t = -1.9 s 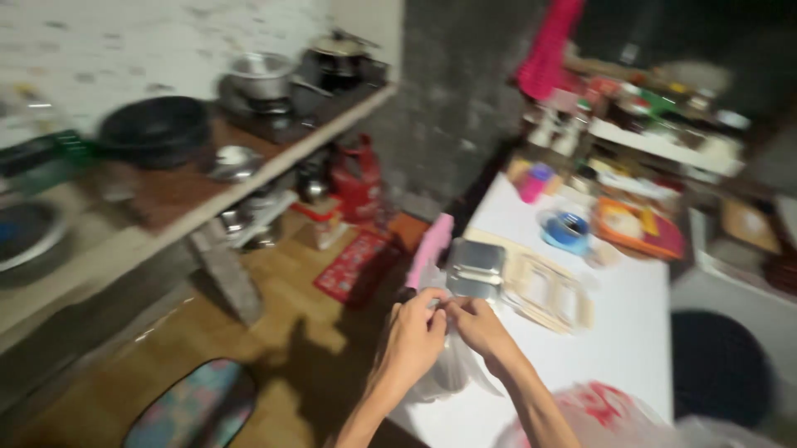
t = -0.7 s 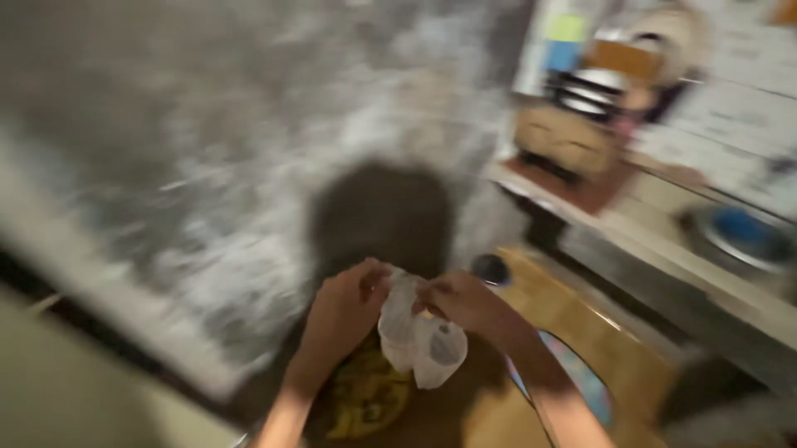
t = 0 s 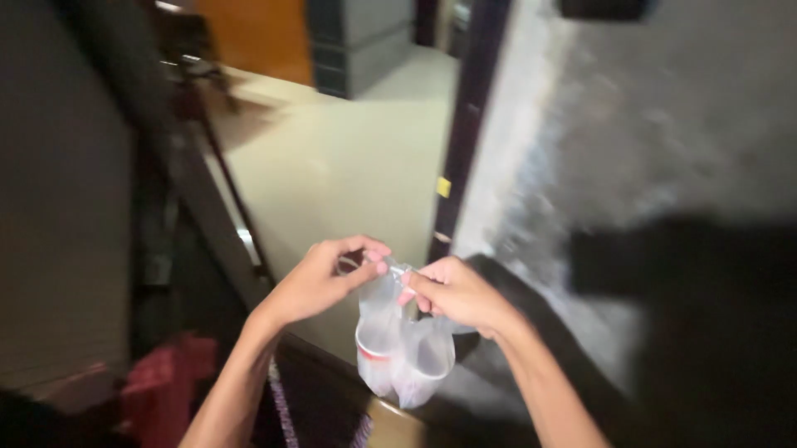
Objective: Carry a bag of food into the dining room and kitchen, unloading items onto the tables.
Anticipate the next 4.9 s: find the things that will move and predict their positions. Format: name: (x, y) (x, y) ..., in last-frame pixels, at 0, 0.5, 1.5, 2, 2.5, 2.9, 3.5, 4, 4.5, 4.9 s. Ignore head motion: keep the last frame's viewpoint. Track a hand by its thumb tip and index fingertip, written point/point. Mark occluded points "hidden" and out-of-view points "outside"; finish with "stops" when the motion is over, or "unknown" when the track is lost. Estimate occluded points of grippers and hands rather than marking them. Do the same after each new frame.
translucent plastic bag: (401, 339) (351, 243) (284, 146) (305, 102) (306, 80) (299, 60) (273, 42) (249, 26) (232, 16) (221, 2)
lidded drink cup: (425, 366) (369, 256) (291, 160) (308, 120) (310, 93) (301, 71) (277, 54) (257, 38) (238, 28) (229, 13)
lidded drink cup: (377, 355) (326, 235) (254, 125) hidden hidden hidden hidden outside outside outside
left hand: (382, 265)/(387, 251) (289, 197)/(287, 184) (265, 104)/(268, 104) (286, 73)/(286, 65) (302, 48)/(298, 55) (288, 33)/(288, 37) (254, 21)/(254, 25) (225, 9)/(227, 13) outside/(211, 3) outside
right hand: (406, 275)/(403, 301) (329, 191)/(334, 214) (280, 97)/(281, 120) (305, 77)/(301, 90) (308, 55)/(306, 67) (302, 39)/(300, 49) (274, 22)/(274, 32) (254, 9)/(249, 15) (235, 4)/(231, 9) outside

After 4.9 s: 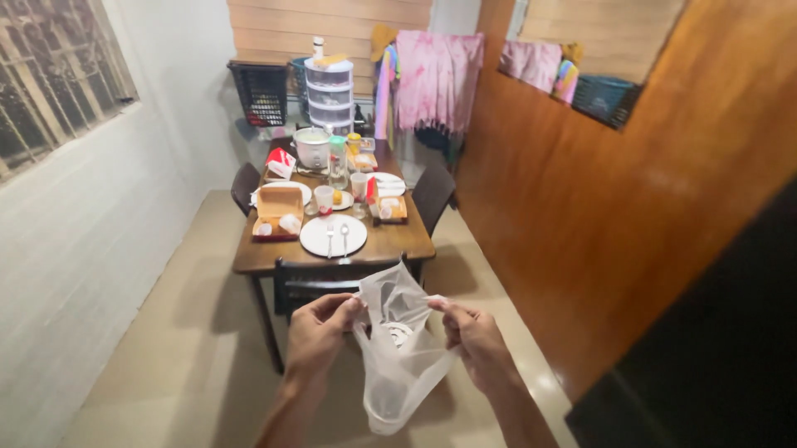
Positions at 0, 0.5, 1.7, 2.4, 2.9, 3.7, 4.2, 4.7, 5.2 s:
translucent plastic bag: (398, 351) (425, 260) (403, 239) (405, 244) (408, 261) (412, 269) (413, 279) (411, 280) (400, 280)
lidded drink cup: (389, 402) (428, 291) (412, 245) hidden hidden hidden hidden hidden (414, 281)
lidded drink cup: (396, 339) (445, 212) (417, 186) (427, 184) stops
left hand: (356, 299)/(364, 298) (391, 224)/(394, 225) (386, 226)/(385, 229) (419, 250)/(419, 250) (422, 272)/(419, 276) (411, 274)/(409, 278) (412, 281)/(411, 284) (412, 292)/(411, 285) (411, 291)/(406, 279)
right hand: (444, 303)/(430, 305) (449, 216)/(439, 224) (412, 218)/(405, 224) (418, 227)/(412, 233) (426, 239)/(421, 250) unknown

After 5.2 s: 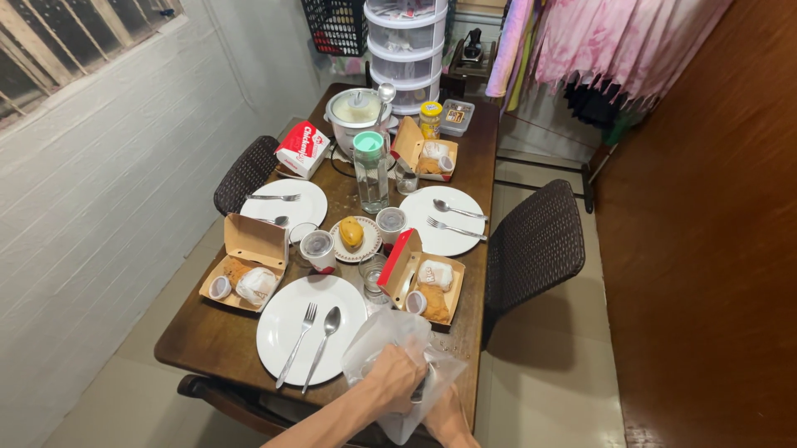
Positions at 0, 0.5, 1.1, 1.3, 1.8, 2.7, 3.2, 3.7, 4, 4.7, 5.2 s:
translucent plastic bag: (401, 363) (391, 359) (418, 366) (429, 363) (444, 379) (443, 352) stops
lidded drink cup: (418, 383) (416, 388) (427, 384) (429, 379) (421, 349) (355, 278) (314, 189) (323, 150) (335, 153) (345, 161) (338, 151)
left hand: (403, 403)/(407, 375) (397, 391)/(421, 353) (413, 417)/(421, 359) (421, 413)/(423, 349) (421, 387)/(407, 327) (361, 314)/(334, 253) (319, 217)/(298, 170) (325, 174)/(320, 140) (334, 176)/(331, 148) (347, 186)/(343, 155) (341, 175)/(337, 131)
right hand: (407, 397)/(418, 371) (404, 401)/(417, 376) (406, 403)/(415, 364) (418, 416)/(427, 362) (453, 407)/(458, 347) (467, 336)/(462, 262) (362, 223)/(358, 199) (358, 197)/(356, 171) (352, 187)/(356, 168) (353, 180)/(358, 171) (361, 181)/(375, 172)

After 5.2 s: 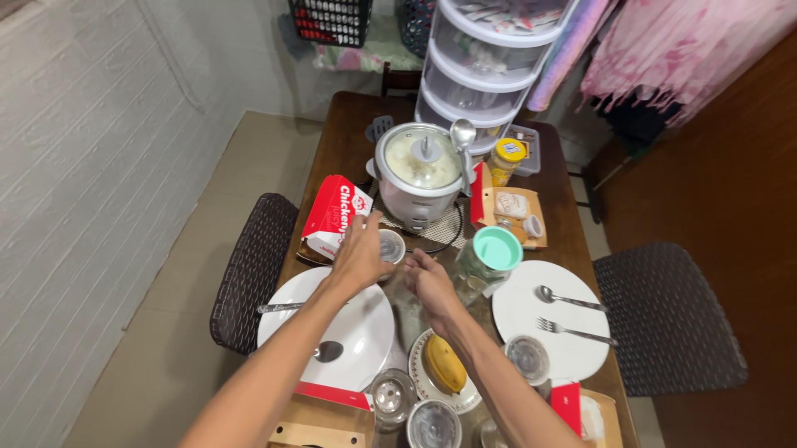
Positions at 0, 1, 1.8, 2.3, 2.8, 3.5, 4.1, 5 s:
lidded drink cup: (389, 249) (366, 259) stops
lidded drink cup: outside outside hidden hidden hidden outside outside (456, 372)
clear water pitcher with mint green lid: (486, 264) (486, 264) (486, 264) (486, 264) (486, 264) (486, 264) (486, 264) (468, 282)
left hand: (390, 273)/(377, 214) (569, 377)/(559, 355) outside outside outside/(480, 447) outside outside (459, 414)/(414, 318)
right hand: (410, 274)/(417, 251) (609, 358)/(577, 337) outside/(529, 440) outside outside/(473, 443) outside (544, 430)/(535, 403) (433, 286)/(472, 238)

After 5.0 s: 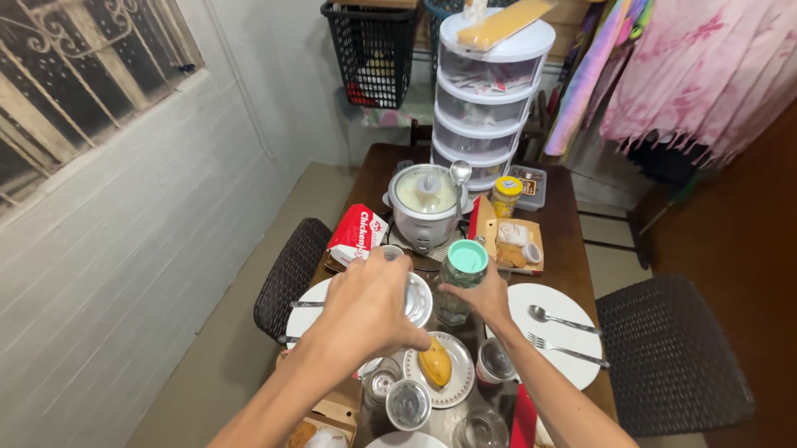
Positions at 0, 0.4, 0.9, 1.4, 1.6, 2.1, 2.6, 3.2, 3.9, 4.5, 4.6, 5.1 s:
translucent plastic bag: outside outside outside outside outside outside outside outside outside (438, 422) (405, 417) outside
lidded drink cup: (412, 302) (417, 280) (430, 278) (498, 291) (512, 291) (512, 298) (505, 285) (462, 286) stops
clear water pitcher with mint green lid: (461, 280) (459, 268) (454, 258) (464, 254) stops
left hand: (424, 348)/(399, 283) (428, 322)/(404, 267) (439, 319)/(415, 268) (498, 331)/(482, 278) (505, 326)/(497, 277) (500, 317)/(495, 276) (498, 315)/(497, 272) outside/(579, 441) (557, 415)/(540, 406) (296, 390)/(312, 380) (186, 431)/(227, 400) outside
right hand: (442, 291)/(479, 254) (443, 282)/(473, 249) (436, 278)/(466, 246) (523, 301)/(513, 289) (530, 306)/(519, 297) (517, 315)/(509, 297) (525, 323)/(519, 300) (564, 353)/(552, 334) outside/(593, 401) outside/(527, 438) outside/(488, 445) outside

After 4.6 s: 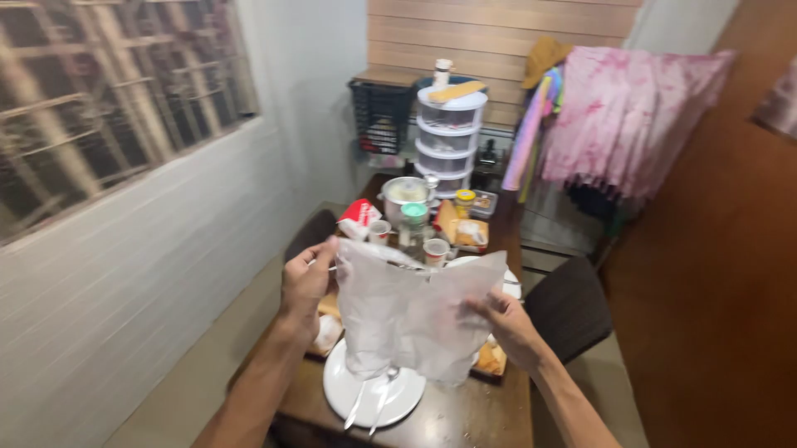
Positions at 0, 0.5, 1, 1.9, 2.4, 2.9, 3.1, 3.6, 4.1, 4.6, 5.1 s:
translucent plastic bag: (413, 311) (235, 386) outside hidden hidden hidden hidden hidden hidden hidden hidden
left hand: (333, 245)/(341, 248) (174, 410)/(154, 407) outside unknown
right hand: (466, 312)/(457, 308) (296, 338)/(299, 326) outside unknown

